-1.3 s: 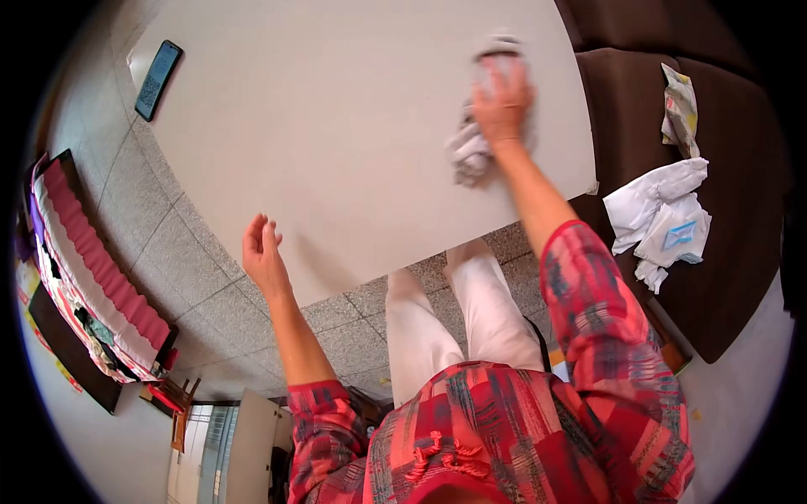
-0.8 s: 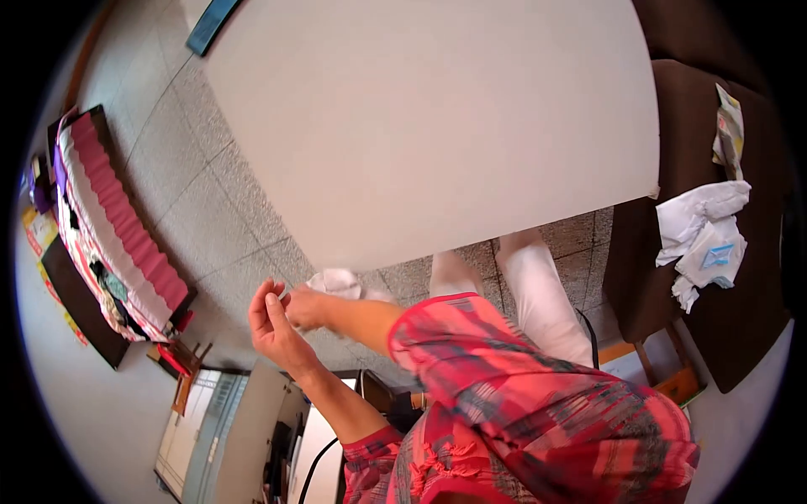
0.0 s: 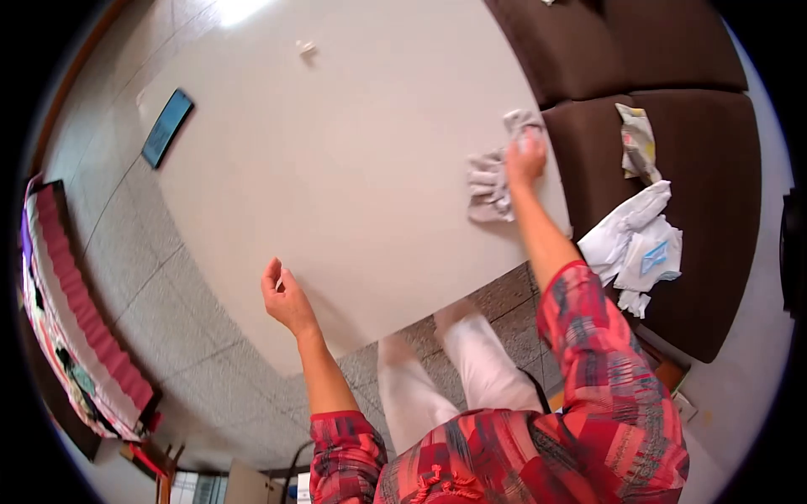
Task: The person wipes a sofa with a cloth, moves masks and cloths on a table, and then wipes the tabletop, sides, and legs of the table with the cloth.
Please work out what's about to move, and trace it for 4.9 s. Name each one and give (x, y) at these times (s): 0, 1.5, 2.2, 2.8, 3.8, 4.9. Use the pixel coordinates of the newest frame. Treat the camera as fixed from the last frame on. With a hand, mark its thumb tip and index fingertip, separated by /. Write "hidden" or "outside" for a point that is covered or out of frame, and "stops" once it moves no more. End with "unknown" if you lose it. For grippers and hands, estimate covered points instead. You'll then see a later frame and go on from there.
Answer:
light grey cloth: (498, 174) outside (401, 8) (321, 13) (341, 51) (276, 107)
left hand: (287, 266)/(281, 257) (318, 111)/(305, 97) (318, 111)/(304, 97) (315, 111)/(301, 96) (312, 119)/(300, 102) (240, 316)/(235, 327)
right hand: (512, 140)/(527, 125) outside outside (287, 33)/(267, 36) (307, 55)/(287, 46) (250, 88)/(233, 77)

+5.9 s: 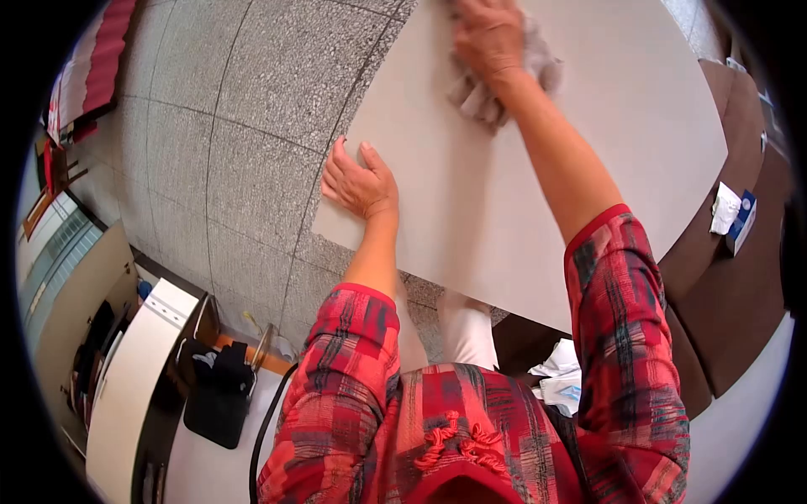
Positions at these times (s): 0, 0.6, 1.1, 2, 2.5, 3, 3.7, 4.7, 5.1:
light grey cloth: (502, 73) (491, 119) (436, 166) (434, 220) (470, 205) (467, 209) (450, 206) (422, 149) (448, 66)
left hand: (366, 143)/(340, 140) (357, 152)/(337, 140) (343, 165)/(319, 151) (322, 256)/(308, 233) (337, 236)/(323, 224) (341, 235)/(328, 233) (347, 207)/(322, 179) (349, 209)/(334, 171) (336, 44)/(332, 34)
right hand: (465, 16)/outside (536, 99)/(540, 65) (450, 155)/(444, 125) (438, 205)/(443, 171) (471, 186)/(486, 157) (469, 188)/(482, 160) (468, 192)/(475, 164) (442, 144)/(472, 127) (476, 56)/(511, 47)

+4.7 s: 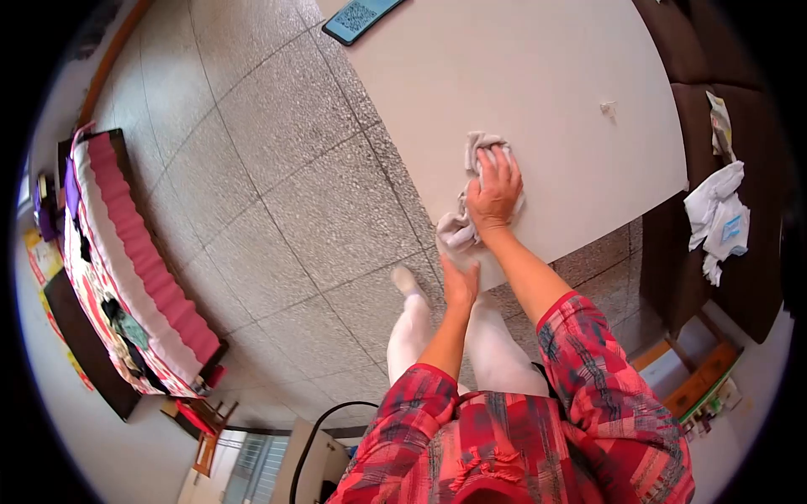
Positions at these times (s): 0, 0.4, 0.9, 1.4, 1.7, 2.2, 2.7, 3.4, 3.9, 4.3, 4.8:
light grey cloth: (477, 192) (438, 138) (443, 124) (462, 109) (465, 111) (462, 113) outside outside outside outside outside
black smartphone: (362, 14) (362, 14) (362, 14) (372, 11) (463, 31) (537, 57) (547, 60) stops
left hand: (474, 263)/(443, 251) (370, 185)/(359, 182) (363, 46)/(327, 3) (362, 44)/outside (442, 51)/(442, 2) (512, 69)/(523, 23) outside outside outside outside outside
right hand: (482, 178)/(485, 152) (442, 117)/(447, 91) (446, 114)/(451, 89) (456, 109)/(461, 84) (457, 112)/(460, 89) (456, 106)/(464, 85) outside outside outside outside outside

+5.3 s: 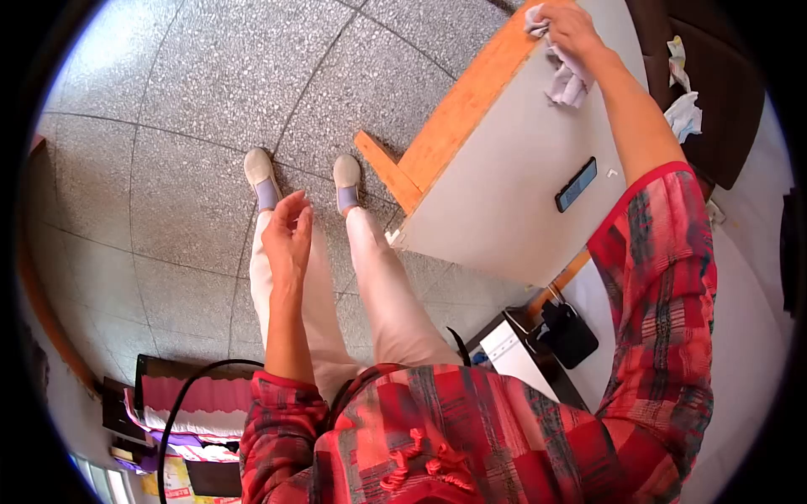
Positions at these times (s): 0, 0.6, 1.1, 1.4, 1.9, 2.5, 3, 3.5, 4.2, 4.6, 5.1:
light grey cloth: (561, 60) (396, 200) (307, 180) (338, 144) (453, 103) (448, 90) (477, 65) (394, 164) (364, 127) stops
left hand: (307, 209)/(302, 193) (253, 196)/(249, 176) (335, 220)/(301, 157) (353, 163)/(329, 127) (469, 135)/(464, 101) (461, 106)/(453, 86) (496, 80)/(495, 60) (400, 199)/(404, 170) (367, 134)/(369, 123) (394, 150)/(394, 153) (381, 128)/(378, 130)
right hand: (547, 25)/(537, 26) (361, 188)/(348, 174) (318, 161)/(316, 129) (565, 93)/(568, 80) (554, 71)/(565, 53) (553, 71)/(561, 51) (552, 71)/(559, 52) stops

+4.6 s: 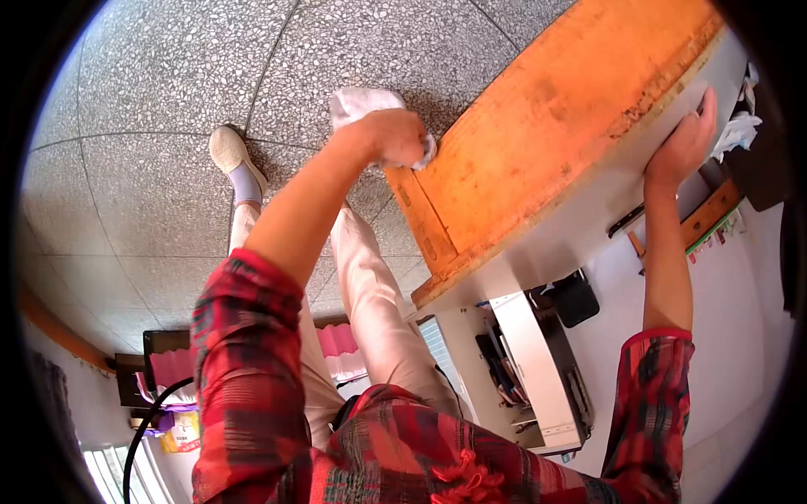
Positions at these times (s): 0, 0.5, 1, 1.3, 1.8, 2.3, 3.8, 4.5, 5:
light grey cloth: (376, 116) (375, 89) (442, 117) (560, 11) (488, 82) (510, 65) (477, 115) outside hidden
left hand: (410, 154)/(410, 152) (391, 95)/(387, 94) (460, 90)/(462, 102) outside/(601, 0) (490, 109)/(523, 75) (512, 123)/(537, 82) (501, 107)/(484, 109) outside unknown

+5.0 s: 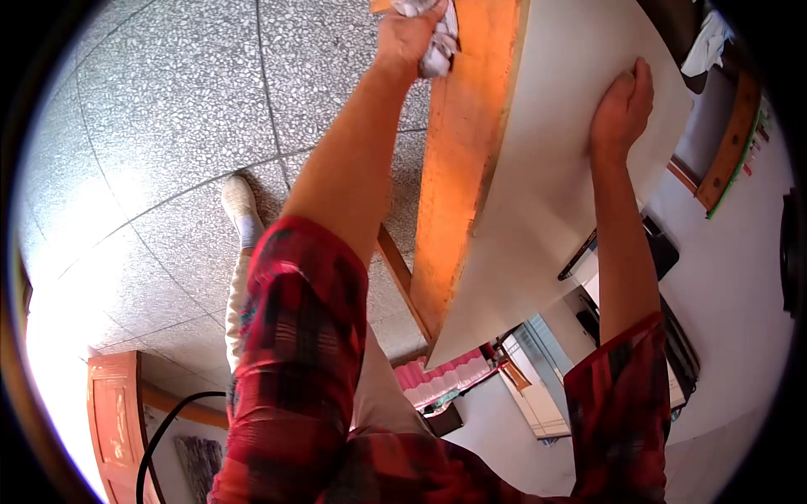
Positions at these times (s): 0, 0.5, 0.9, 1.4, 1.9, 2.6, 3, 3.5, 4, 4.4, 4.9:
light grey cloth: (431, 33) (414, 196) (470, 6) (424, 271) (461, 211) (580, 151) (537, 196) (487, 242) (476, 258) (465, 273) (471, 261)
left hand: (441, 4)/(441, 5) (437, 223)/(429, 194) (476, 36)/outside (434, 291)/(432, 264) (465, 230)/(463, 184) (570, 149)/(602, 137) (505, 260)/(542, 254) (475, 294)/(505, 276) unknown
right hand: (630, 77)/(636, 64) (626, 73)/(636, 59) (627, 76)/(636, 59) (628, 79)/(638, 63) (626, 77)/(640, 63) (632, 77)/(651, 69) (637, 82)/(656, 75) (639, 84)/(657, 76) unknown

